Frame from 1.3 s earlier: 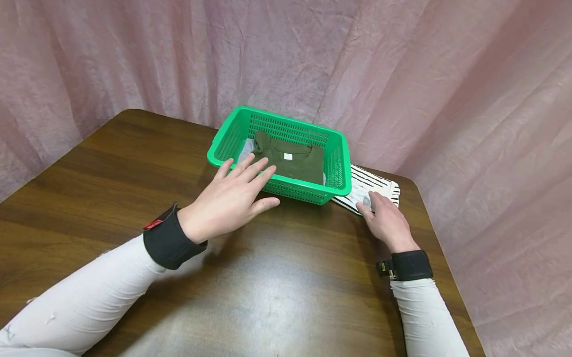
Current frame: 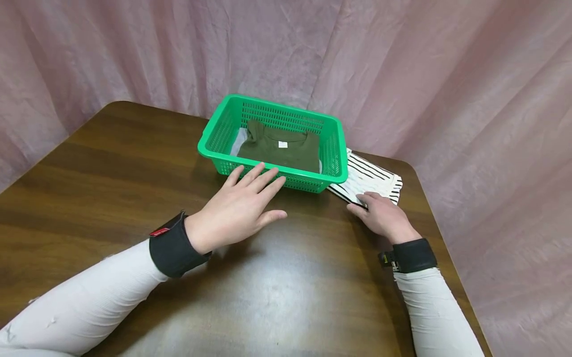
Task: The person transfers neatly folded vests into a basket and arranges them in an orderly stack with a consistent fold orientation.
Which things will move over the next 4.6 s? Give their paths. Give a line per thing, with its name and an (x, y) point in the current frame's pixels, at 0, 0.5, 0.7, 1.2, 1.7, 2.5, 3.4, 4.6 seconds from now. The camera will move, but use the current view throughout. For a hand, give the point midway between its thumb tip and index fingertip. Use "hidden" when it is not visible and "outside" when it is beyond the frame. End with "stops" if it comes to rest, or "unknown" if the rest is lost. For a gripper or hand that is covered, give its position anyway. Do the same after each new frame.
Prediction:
folded black-and-white striped vest: (363, 180) (364, 184) (364, 187) (365, 194) (362, 204) (355, 218) (353, 224) (352, 225)
left hand: (281, 198) (286, 206) (287, 210) (291, 219) (292, 226) unknown
right hand: (349, 201) (350, 209) (351, 213) (353, 223) (355, 236) (353, 253) (350, 264) (358, 241)

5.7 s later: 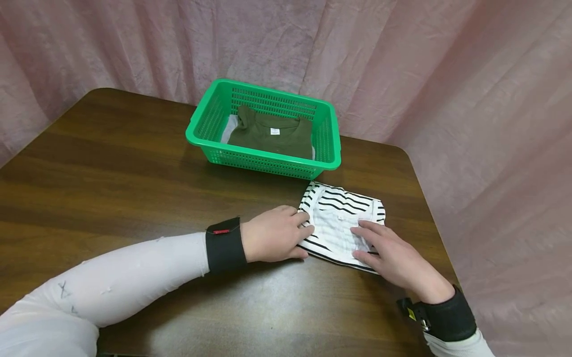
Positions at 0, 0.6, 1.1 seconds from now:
folded black-and-white striped vest: (339, 223) (314, 223) hidden
left hand: (305, 242) (277, 249) unknown
right hand: (348, 240) (326, 241) unknown

